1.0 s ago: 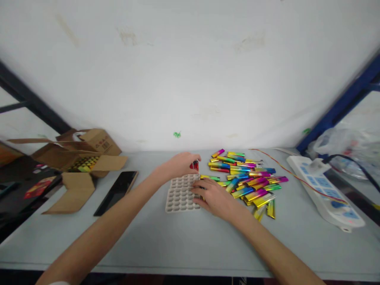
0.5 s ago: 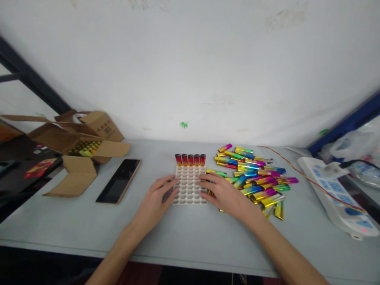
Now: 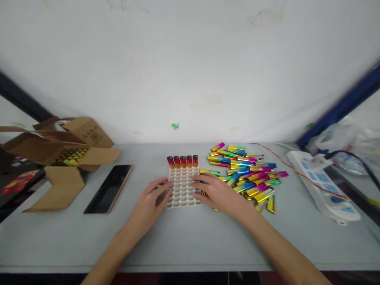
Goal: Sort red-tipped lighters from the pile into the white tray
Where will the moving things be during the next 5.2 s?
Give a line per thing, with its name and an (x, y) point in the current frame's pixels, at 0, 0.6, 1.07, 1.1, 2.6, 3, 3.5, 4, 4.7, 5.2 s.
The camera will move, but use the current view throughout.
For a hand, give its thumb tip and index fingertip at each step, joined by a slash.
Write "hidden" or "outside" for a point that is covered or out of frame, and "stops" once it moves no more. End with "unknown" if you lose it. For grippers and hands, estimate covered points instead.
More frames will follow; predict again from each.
red and gold lighter: (220, 164) (220, 164) (222, 163) (223, 163) (194, 174) (196, 172) (161, 164) (169, 164) stops
left hand: (170, 191)/(173, 184) (218, 171)/(219, 173) (221, 165)/(223, 165) (221, 165)/(222, 167) (203, 174)/(195, 186) (207, 169)/(200, 179) (171, 161)/(171, 164) (171, 168)/(172, 163) (172, 167)/(173, 161) (165, 165)/(162, 155)
right hand: (192, 196)/(190, 190) (258, 142)/(251, 145) (260, 142)/(252, 145) (260, 141)/(252, 145) (233, 154)/(232, 159) (232, 154)/(231, 161) (233, 154)/(233, 163) (231, 155)/(231, 163) (250, 149)/(248, 153) (240, 156)/(237, 156)

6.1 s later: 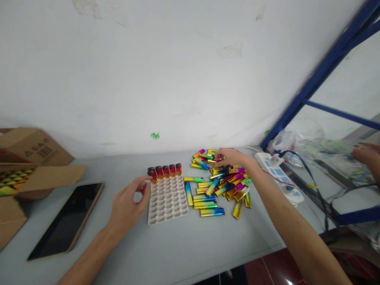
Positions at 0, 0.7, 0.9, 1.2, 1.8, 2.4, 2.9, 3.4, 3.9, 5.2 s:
red and gold lighter: (216, 161) (189, 179) (184, 183) (172, 187) (163, 187) (161, 185) (156, 174) (157, 175) (159, 173) (158, 172)
left hand: (149, 185)/(151, 179) (187, 183)/(186, 179) (187, 189)/(189, 186) (181, 188)/(172, 189) (165, 179)/(163, 194) (164, 173)/(169, 181) (160, 176)/(159, 170) (163, 176)/(163, 174) (161, 176)/(165, 167) (158, 176)/(157, 160)
right hand: (216, 166)/(216, 163) (188, 181)/(191, 174) (190, 174)/(189, 171) (197, 170)/(196, 172) (195, 174)/(194, 176) (195, 174)/(193, 177) (195, 175)/(193, 180) (197, 172)/(195, 176) (200, 168)/(199, 172) (205, 162)/(203, 159)

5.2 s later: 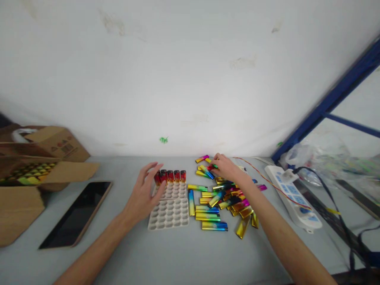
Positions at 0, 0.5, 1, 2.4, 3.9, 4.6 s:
red and gold lighter: (214, 166) (217, 164) (185, 197) (164, 190) (165, 177) (169, 179)
left hand: (163, 181)/(163, 165) (161, 194)/(166, 190) (184, 200)/(173, 197) (175, 186)/(166, 201) (177, 179)/(173, 176) (172, 181)/(177, 173)
right hand: (211, 170)/(209, 167) (219, 162)/(218, 167) (188, 193)/(190, 193) (202, 176)/(202, 181) (204, 174)/(205, 180) (223, 160)/(222, 158)

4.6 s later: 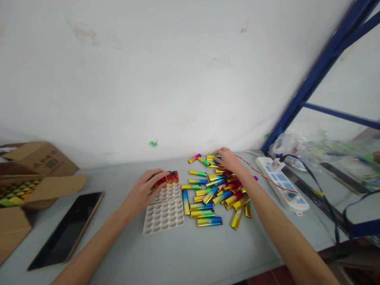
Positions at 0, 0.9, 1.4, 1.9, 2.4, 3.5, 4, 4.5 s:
red and gold lighter: hidden (209, 165) (204, 164) (202, 162) (175, 187) (154, 191) (156, 191) (164, 176)
left hand: (164, 184)/(169, 175) (158, 184)/(161, 175) (158, 185)/(161, 175) (152, 185)/(153, 175) (172, 193)/(169, 194) (157, 181)/(154, 201) (158, 180)/(159, 198) (170, 176)/(171, 174)
right hand: (215, 158)/(214, 156) (213, 170)/(207, 166) (213, 170)/(199, 170) (205, 168)/(199, 159) (180, 187)/(184, 182) (203, 174)/(199, 167) stops

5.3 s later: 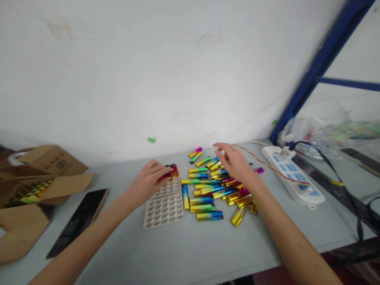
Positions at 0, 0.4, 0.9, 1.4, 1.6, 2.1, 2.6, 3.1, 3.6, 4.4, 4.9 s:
left hand: (171, 177)/(173, 172) (169, 178)/(174, 166) (210, 156)/(207, 148) (209, 165)/(207, 158) (216, 168)/(214, 158) (220, 165)/(215, 166) (192, 182)/(194, 182) (170, 189)/(174, 191) (171, 190)/(174, 194) stops
right hand: (217, 152)/(212, 146) (243, 138)/(241, 134) (255, 148)/(250, 146) (238, 170)/(231, 167) (240, 171)/(233, 170) (243, 161)/(238, 159) (237, 165)/(235, 163) (247, 166)/(244, 165) (245, 185)/(236, 178) (246, 182)/(240, 177) (234, 178)/(229, 172)

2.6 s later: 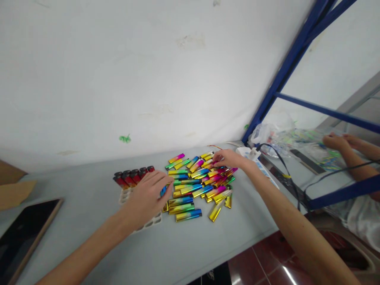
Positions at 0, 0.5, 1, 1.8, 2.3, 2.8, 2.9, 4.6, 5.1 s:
red and gold lighter: hidden hidden hidden (184, 193) (184, 193) (184, 193) (184, 193) hidden (137, 191)
left hand: (171, 184)/(174, 184) (148, 194)/(152, 195) (149, 195)/(152, 198) (149, 195)/(152, 198) (151, 195)/(153, 198) (165, 202)/(170, 199) (171, 201)/(176, 198) unknown
right hand: (215, 165)/(214, 163) (224, 166)/(221, 165) (222, 183)/(214, 178) (223, 180)/(218, 177) (212, 177)/(208, 172) (207, 186)/(204, 184) (200, 193)/(197, 190) (188, 198)/(183, 190) (185, 160)/(183, 158)

